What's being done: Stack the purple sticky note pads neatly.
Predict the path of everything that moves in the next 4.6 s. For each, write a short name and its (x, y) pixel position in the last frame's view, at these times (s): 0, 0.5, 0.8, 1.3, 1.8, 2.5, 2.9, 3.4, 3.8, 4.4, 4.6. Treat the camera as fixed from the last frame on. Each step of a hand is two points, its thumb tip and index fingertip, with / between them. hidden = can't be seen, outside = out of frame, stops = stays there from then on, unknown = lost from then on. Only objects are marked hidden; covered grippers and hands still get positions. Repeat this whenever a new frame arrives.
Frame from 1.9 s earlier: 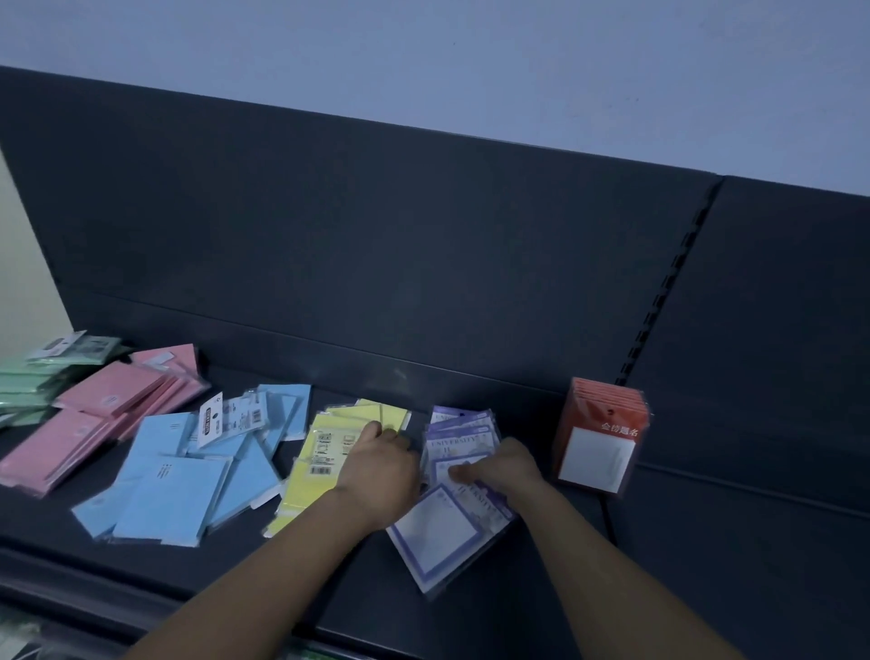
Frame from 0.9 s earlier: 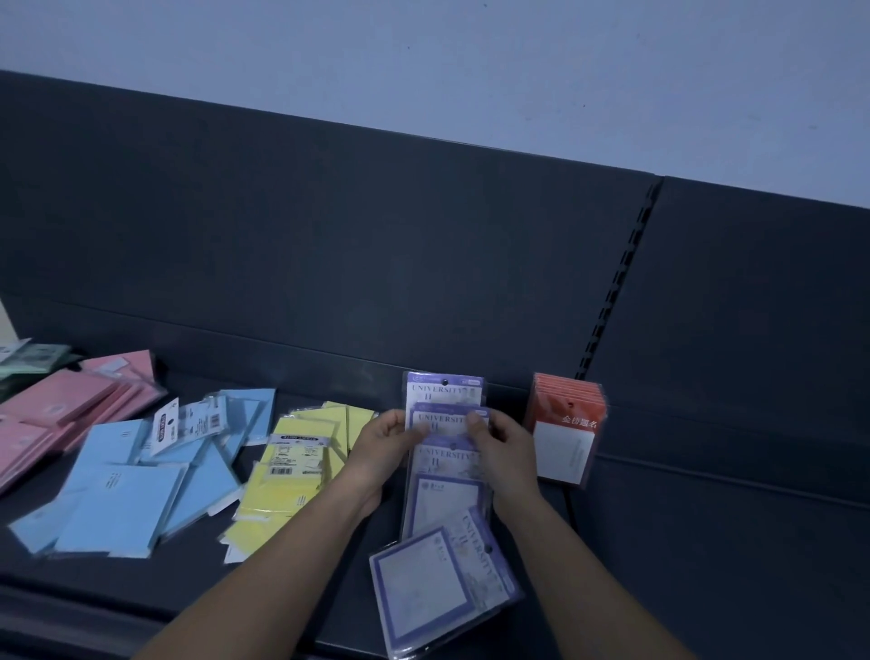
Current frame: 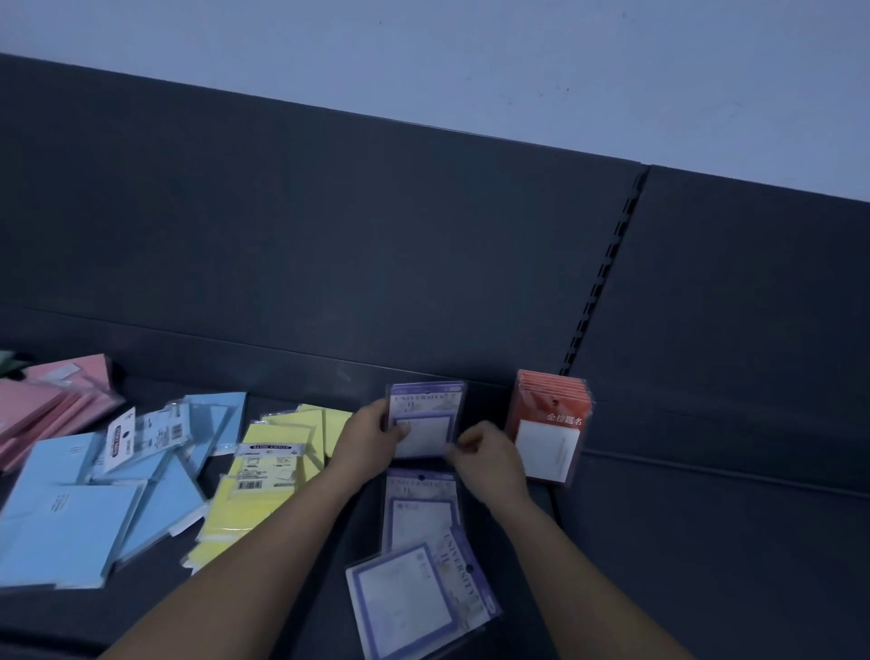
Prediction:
stack of purple sticky note pads: (424, 419) (422, 412) (423, 403) (425, 425) (421, 432) (423, 434) (432, 427) (447, 420) (455, 407) stops
purple sticky note pad: (421, 514) (421, 494) (425, 457) hidden hidden hidden hidden hidden hidden hidden hidden
purple sticky note pad: (419, 596) (419, 596) (419, 596) (419, 596) (411, 572) hidden hidden hidden hidden hidden hidden
left hand: (406, 422)/(409, 410) (395, 421)/(410, 409) (399, 450)/(419, 417) (405, 434)/(412, 404) (402, 442)/(412, 409) (398, 445)/(403, 398) (403, 438)/(404, 404) (417, 438)/(406, 421) (427, 426)/(420, 411) stops
right hand: (442, 444)/(460, 441) (434, 462)/(449, 455) (437, 417)/(449, 414) (425, 504)/(468, 497) (431, 505)/(436, 490) (433, 428)/(473, 377) (458, 445)/(454, 406) (471, 434)/(468, 432) (466, 435)/(475, 426) (461, 438)/(483, 415) (460, 445)/(482, 419)

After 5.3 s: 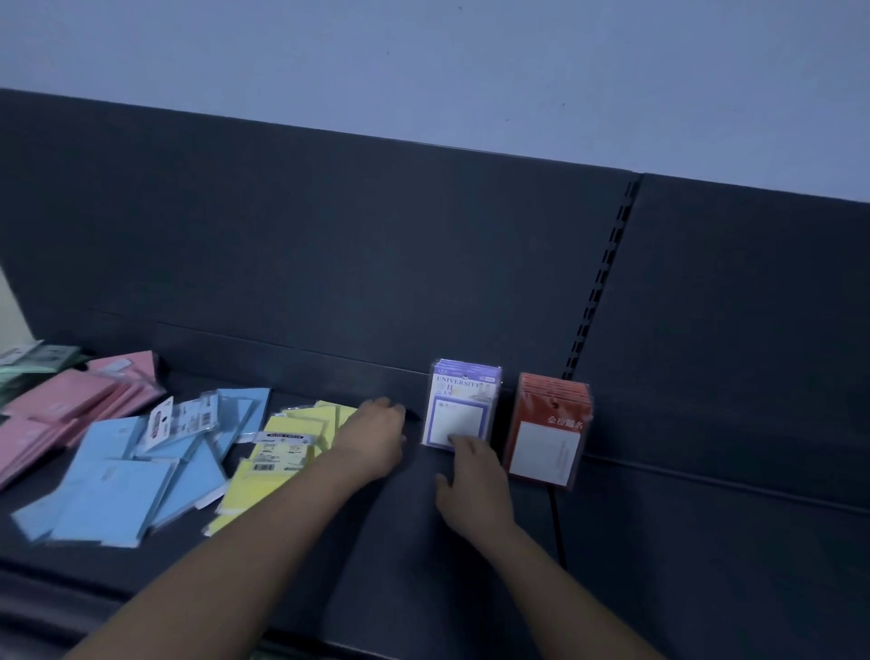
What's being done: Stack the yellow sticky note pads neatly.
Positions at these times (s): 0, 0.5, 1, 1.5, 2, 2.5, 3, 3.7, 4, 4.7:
stack of yellow sticky note pads: (313, 419) (313, 419) (321, 414) (333, 426) (337, 419) (342, 408) (347, 396) (360, 409) (346, 424) (322, 402)
wide yellow sticky note pad: hidden hidden hidden hidden hidden (331, 447) (342, 443) (372, 491) (372, 491) (369, 515)
square yellow sticky note pad: hidden hidden hidden hidden hidden hidden hidden (290, 429) (256, 432) (256, 432)
small yellow sticky note pad: (280, 453) (280, 453) (287, 433) (310, 456) (313, 471) (316, 479) stops
left hand: (403, 429)/(397, 415) (303, 453)/(281, 424) (311, 460)/(279, 412) (304, 488)/(320, 454) (329, 442)/(318, 405) (322, 413)/(315, 413) (330, 407)/(332, 396) (304, 429)/(309, 432) (341, 400)/(345, 412) (299, 390)/(307, 389)
right hand: (437, 469)/(448, 431) (348, 479)/(357, 444) (314, 421)/(322, 442) (311, 430)/(352, 433) (334, 430)/(346, 413) (347, 416)/(370, 393) (369, 400)/(368, 403) (367, 376)/(362, 365) (336, 388)/(340, 384) (359, 498)/(389, 479)

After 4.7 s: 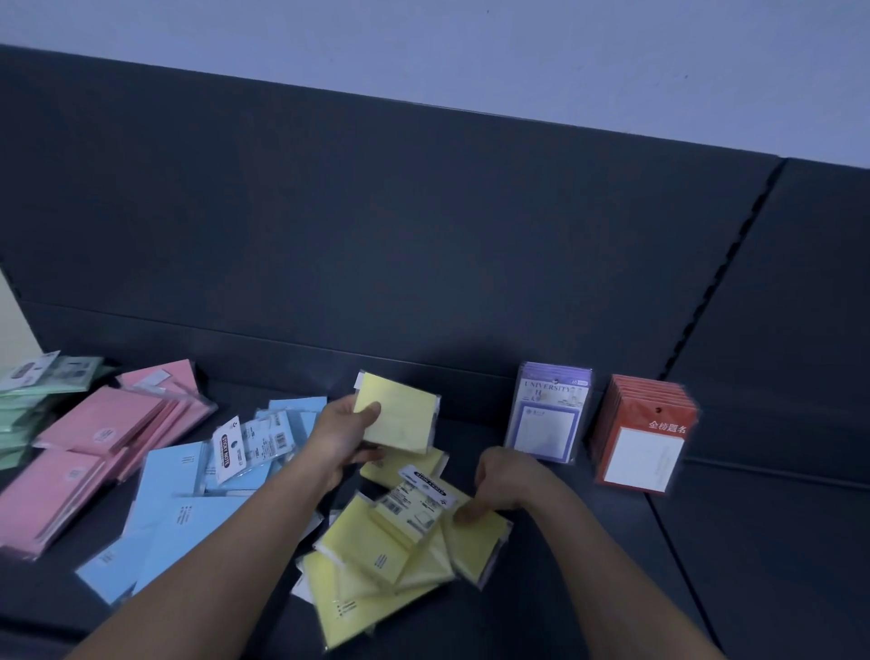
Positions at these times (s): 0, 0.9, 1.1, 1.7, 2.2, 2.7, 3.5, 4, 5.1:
stack of yellow sticky note pads: (397, 412) (425, 411) (418, 417) (380, 413) (393, 417) (391, 421) (387, 443) (383, 437) (343, 406)
wide yellow sticky note pad: (474, 539) (441, 418) hidden hidden hidden hidden hidden hidden hidden
wide yellow sticky note pad: (415, 563) (415, 563) (415, 563) (415, 563) (442, 557) (442, 554) (395, 450) hidden hidden
wide yellow sticky note pad: (357, 603) (357, 603) (357, 603) (357, 603) (357, 603) (357, 603) (357, 603) (374, 582) (344, 413)
square yellow sticky note pad: (401, 465) (401, 465) (401, 465) (401, 465) (401, 465) (401, 465) hidden hidden (385, 456)
small yellow sticky note pad: (366, 542) (366, 542) (366, 542) (413, 523) (437, 502) (462, 481) stops
left hand: (376, 401)/(385, 401) (404, 386)/(419, 399) (409, 411)/(412, 405) (368, 405)/(368, 397) (380, 409)/(383, 401) (378, 410)/(379, 403) (383, 400)/(388, 413) (375, 431)/(376, 421) (346, 395)/(327, 380)
right hand: (456, 518)/(481, 495) (452, 389)/(458, 388) (434, 402)/(454, 387) (423, 536)/(440, 500) (419, 537)/(423, 487) (423, 556)/(431, 506) (395, 427)/(405, 412) (376, 574)/(384, 516) (386, 479)/(390, 431)

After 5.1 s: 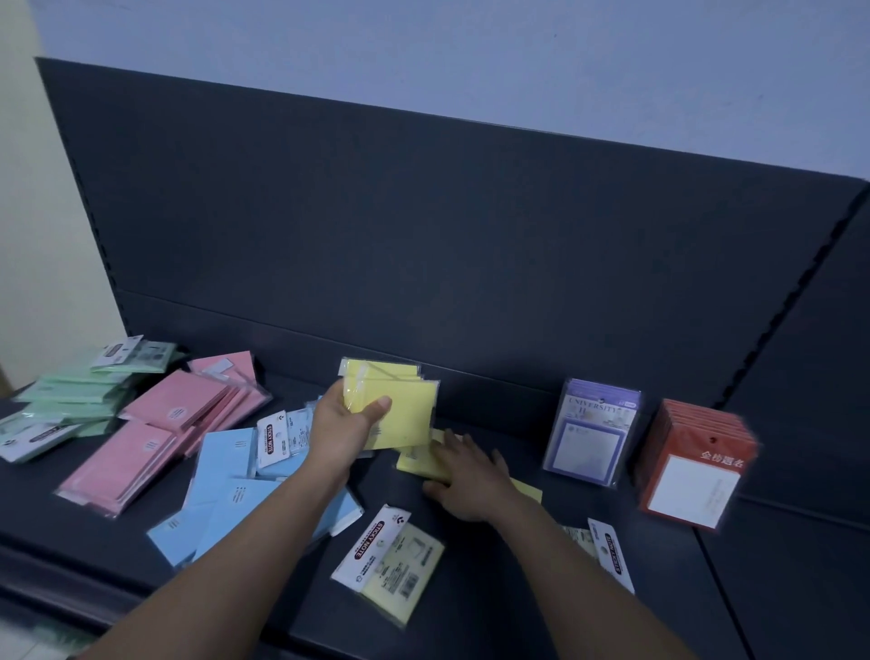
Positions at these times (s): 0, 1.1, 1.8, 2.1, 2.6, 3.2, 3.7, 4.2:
stack of yellow sticky note pads: (390, 406) (464, 418) (466, 414) (465, 409) (463, 409) stops
square yellow sticky note pad: (424, 459) (432, 498) (432, 498) (432, 498) (432, 498) (431, 502) (439, 488) (442, 507)
left hand: (393, 396)/(375, 380) (449, 436)/(436, 383) (440, 417)/(420, 425) (439, 410)/(422, 420) (436, 420)/(419, 406) (424, 508)/(413, 465) (408, 464)/(418, 455) (416, 470)/(417, 461)
right hand: (424, 481)/(430, 436) (480, 434)/(496, 398) (500, 427)/(495, 439) (499, 421)/(495, 434) (483, 431)/(492, 437) (425, 498)/(449, 466) (435, 449)/(438, 438) (436, 471)/(441, 457)

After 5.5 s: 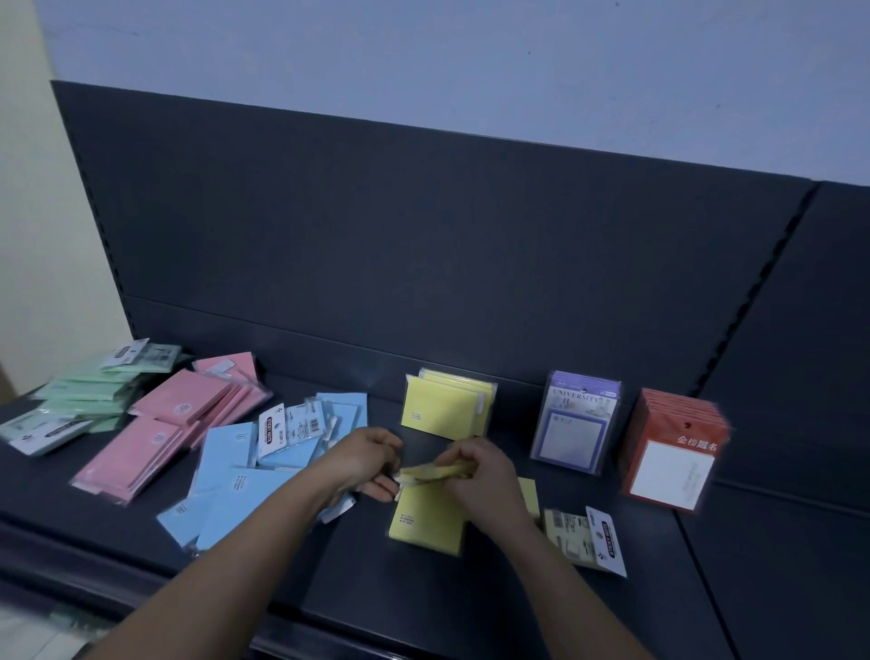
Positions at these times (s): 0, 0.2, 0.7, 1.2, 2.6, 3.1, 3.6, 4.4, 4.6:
square yellow sticky note pad: (435, 472) (419, 498) (430, 513) (438, 468) (443, 419) (451, 421) (448, 421) hidden hidden
square yellow sticky note pad: (428, 517) (428, 517) (435, 552) (439, 477) hidden hidden hidden hidden hidden
small yellow sticky note pad: (525, 498) (525, 498) (495, 491) (526, 488) (526, 488) (526, 488) (526, 488) (499, 489) (513, 490)
left hand: (392, 452)/(401, 450) (426, 471)/(413, 466) (426, 533)/(421, 496) (434, 478)/(428, 429) (431, 430)/(416, 391) (433, 426)/(425, 385) (429, 425)/(415, 405) (444, 420)/(443, 399) (494, 475)/(503, 455)
right hand: (448, 483)/(434, 468) (437, 501)/(422, 492) (496, 505)/(487, 470) (456, 475)/(460, 452) (457, 434)/(498, 395) (464, 428)/(480, 413) (466, 428)/(480, 430) (487, 440)/(489, 439) (529, 495)/(523, 471)

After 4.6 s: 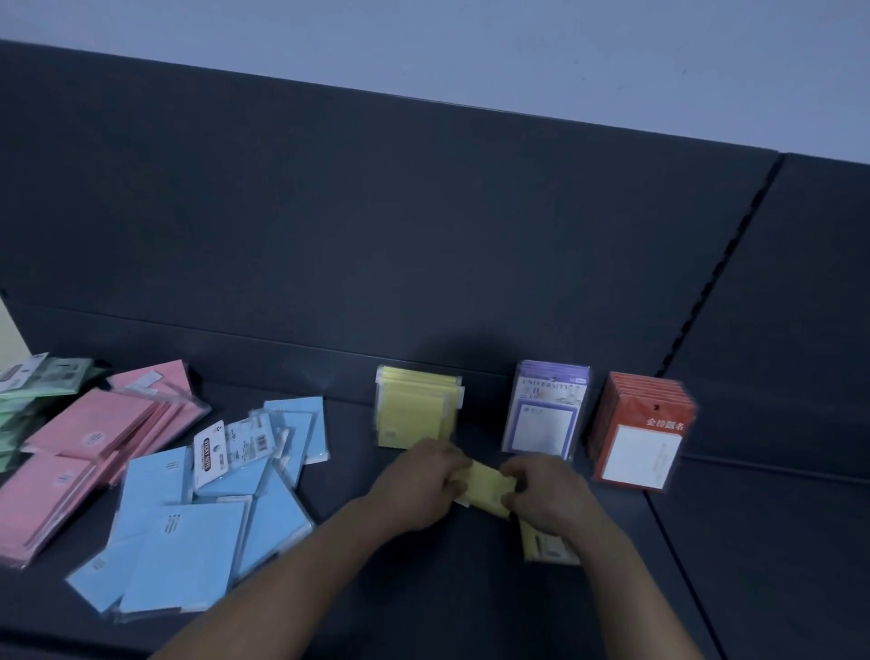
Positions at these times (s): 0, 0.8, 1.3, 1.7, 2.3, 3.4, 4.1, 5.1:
small yellow sticky note pad: (487, 489) (451, 479) (420, 465) (400, 478) (415, 437) hidden hidden hidden
small yellow sticky note pad: (549, 544) (499, 547) (450, 535) (426, 493) (415, 451) (411, 432) (416, 429) hidden
left hand: (466, 477)/(473, 453) (441, 501)/(453, 470) (407, 452)/(409, 414) (418, 436)/(426, 436) (406, 461)/(391, 444) (404, 458)/(387, 391) (406, 446)/(395, 388) (344, 426)/(335, 389)
right hand: (504, 493)/(495, 468) (493, 469)/(494, 489) (460, 508)/(451, 514) (432, 478)/(435, 480) (423, 449)/(429, 442) (416, 444)/(437, 403) (414, 446)/(449, 397) (380, 451)/(391, 390)

